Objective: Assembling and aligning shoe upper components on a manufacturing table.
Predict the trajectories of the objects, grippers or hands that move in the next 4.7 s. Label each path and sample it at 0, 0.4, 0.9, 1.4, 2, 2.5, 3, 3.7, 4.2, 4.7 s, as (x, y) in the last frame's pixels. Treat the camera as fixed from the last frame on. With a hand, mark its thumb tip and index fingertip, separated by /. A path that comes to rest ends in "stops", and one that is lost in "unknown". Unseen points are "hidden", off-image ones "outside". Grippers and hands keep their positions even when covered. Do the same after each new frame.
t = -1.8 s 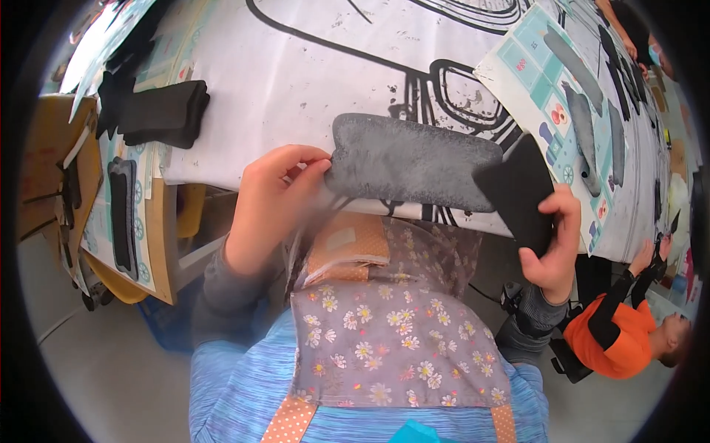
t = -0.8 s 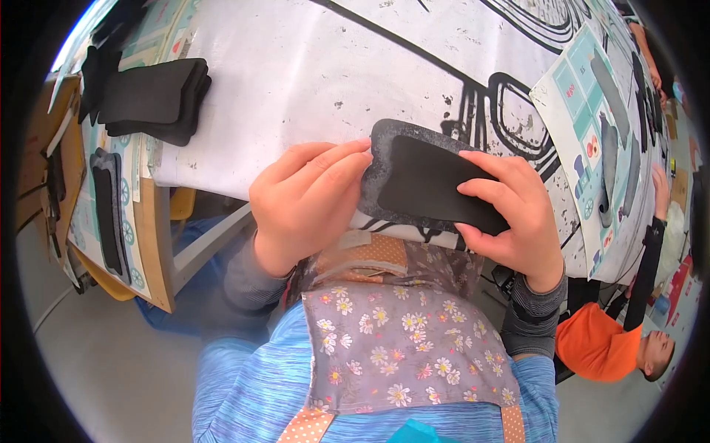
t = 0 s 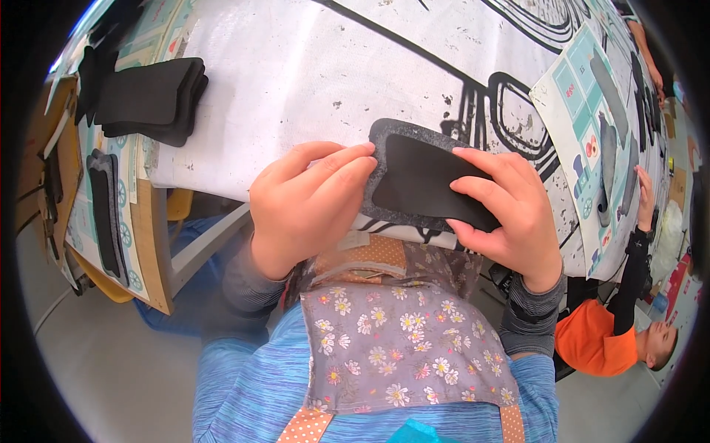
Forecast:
grey glue-coated fabric piece: (439, 179) (441, 179) (455, 190) (459, 192) (458, 190) (451, 187) (474, 189) (474, 191) (452, 183) (385, 260)
black foam pad: (440, 184) (445, 184) (476, 192) (482, 196) (477, 194) (464, 189) (494, 196) (494, 204) (466, 193) (381, 275)
left hand: (353, 171)/(368, 159) (368, 188)/(384, 150) (350, 184)/(377, 149) (347, 183)/(372, 149) (347, 182)/(371, 148) (340, 181)/(356, 143) (427, 225)/(456, 163) (417, 205)/(442, 144) (397, 222)/(407, 139) (298, 251)/(315, 227)
right hand: (461, 217)/(466, 187) (466, 220)/(472, 186) (505, 235)/(523, 192) (499, 230)/(517, 190) (495, 231)/(512, 189) (540, 220)/(552, 199) (406, 253)/(465, 163) (389, 225)/(459, 152) (442, 217)/(510, 170) (484, 253)/(467, 234)

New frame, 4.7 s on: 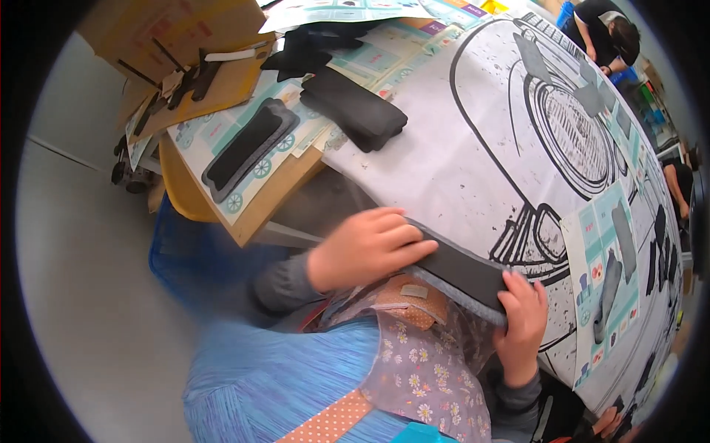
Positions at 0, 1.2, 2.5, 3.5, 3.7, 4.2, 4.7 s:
grey glue-coated fabric piece: (457, 271) (250, 156) stops
black foam pad: (459, 268) (245, 151) stops
grey glue-coated fabric piece: (607, 295) (607, 295) (609, 283) (615, 294) (615, 293) (625, 332) (633, 351)
black foam pad: (355, 104) (343, 98) (405, 170) (583, 303) (588, 288) (581, 287) (592, 266)
left hand: (399, 254)/(422, 241) (216, 197)/(213, 182) (411, 178)/(411, 172) (569, 313)/(568, 306) (575, 294)/(571, 290) (573, 287)/(572, 280) (587, 269)/(584, 271)
right hand: (507, 309)/(502, 283) (349, 131)/(365, 107) (594, 311)/(602, 312) (610, 313)/(611, 317) (609, 312)/(609, 317) (629, 364)/(625, 364) (653, 364)/(657, 361)

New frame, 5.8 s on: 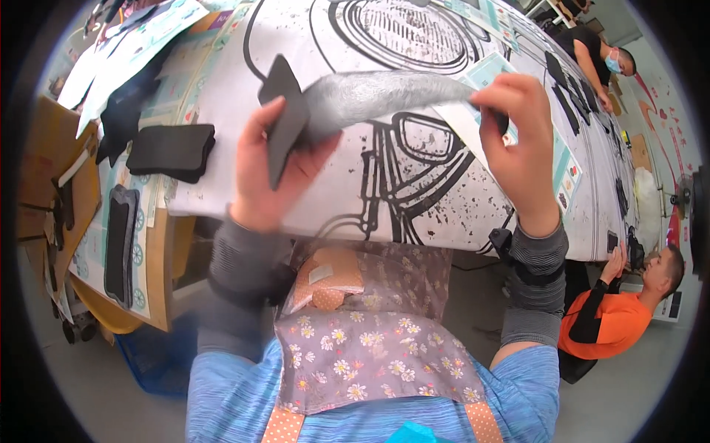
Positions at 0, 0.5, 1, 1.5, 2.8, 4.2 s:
grey glue-coated fabric piece: (383, 94) (362, 175) (359, 182) stops
black foam pad: (284, 120) (234, 198) (243, 198) (249, 221) (402, 159) hidden
left hand: (270, 107)/(302, 101) (261, 218)/(274, 201) (260, 221)/(269, 196) (274, 233)/(275, 210) (324, 202)/(324, 183) (278, 176)/(286, 166)
right hand: (483, 120)/(476, 100) (421, 228)/(404, 208) (455, 232)/(442, 210) (436, 212)/(452, 195) (434, 203)/(431, 167) unknown

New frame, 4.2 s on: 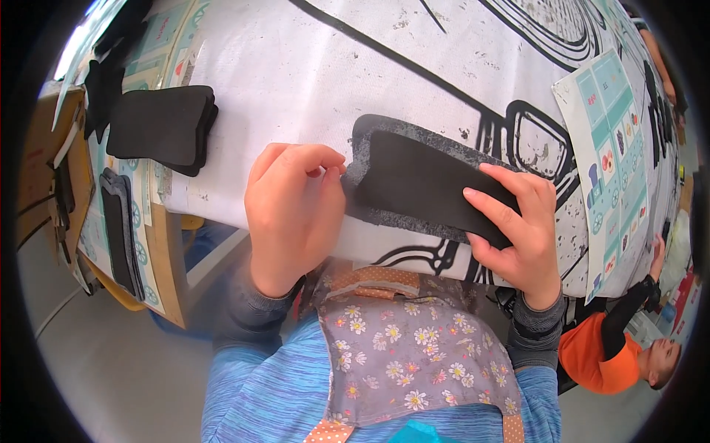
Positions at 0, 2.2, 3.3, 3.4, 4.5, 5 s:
grey glue-coated fabric piece: (435, 181) (447, 190) (427, 179) (428, 178) (437, 174) (435, 174)
black foam pad: hidden (449, 190) (425, 182) (424, 184) (440, 178) (438, 177)
left hand: (321, 170)/(334, 160) (310, 174)/(322, 151) (335, 172)/(355, 137) (339, 174)/(357, 138) (311, 164)/(330, 122) (331, 176)/(355, 123)

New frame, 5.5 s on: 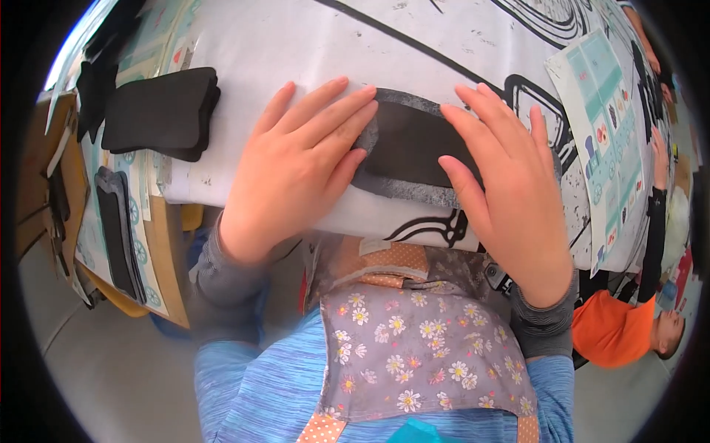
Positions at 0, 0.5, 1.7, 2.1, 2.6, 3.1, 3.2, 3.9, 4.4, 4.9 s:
grey glue-coated fabric piece: (442, 152) (435, 150) (442, 159) (426, 154) (429, 158) (426, 159) (427, 159) (428, 161) (445, 169) (441, 167)
black foam pad: (444, 153) (438, 150) (520, 171) (429, 155) (433, 159) (430, 160) (430, 160) (430, 161) (436, 160) (427, 153)
left hand: (346, 151)/(370, 106) (347, 153)/(366, 109) (337, 150)/(382, 118) (320, 155)/(351, 127) (321, 167)/(352, 120) (319, 167)/(345, 114) unknown
right hand: (455, 167)/(454, 113) (428, 137)/(408, 98) (564, 157)/(570, 140) (450, 201)/(474, 154) (409, 237)/(385, 178) (400, 243)/(392, 159) (399, 241)/(393, 157) (406, 219)/(406, 141) (422, 251)/(486, 161) (452, 220)/(505, 161)

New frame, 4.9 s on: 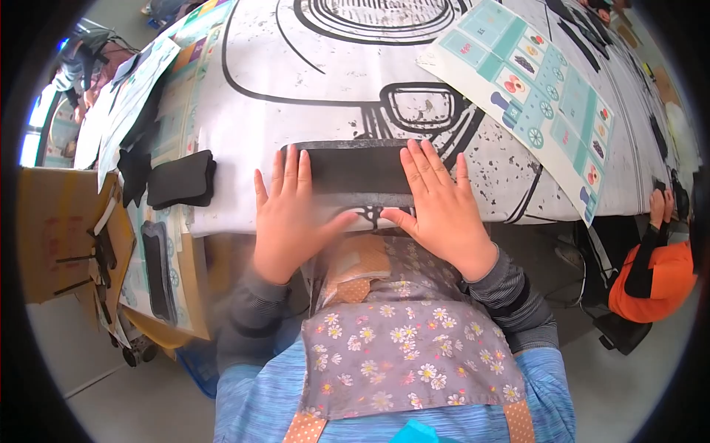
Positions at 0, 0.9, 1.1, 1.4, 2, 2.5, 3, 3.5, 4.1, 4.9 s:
grey glue-coated fabric piece: (357, 173) (356, 171) (356, 169) (362, 171) (357, 169) (355, 170) (356, 173) (345, 183) (223, 229) (165, 284)
black foam pad: (357, 171) (356, 170) (356, 168) (362, 168) (355, 167) (353, 168) (355, 171) (345, 182) (222, 228) (158, 283)
left hand: (344, 215)/(299, 151) (366, 213)/(332, 143) (359, 214)/(335, 146) (351, 215)/(313, 156) (301, 158)/(285, 128) (285, 143)/(278, 142) (283, 142)/(279, 139) (264, 145)/(265, 157) (182, 259)/(179, 239) (168, 320)/(164, 328)
right hand: (386, 211)/(408, 149) (353, 205)/(372, 139) (360, 212)/(374, 149) (424, 199)/(432, 141) (552, 132)/(499, 93) (526, 133)/(477, 110) (419, 144)/(427, 113) (399, 167)/(422, 99) (247, 194)/(239, 148) (153, 235)/(144, 229)

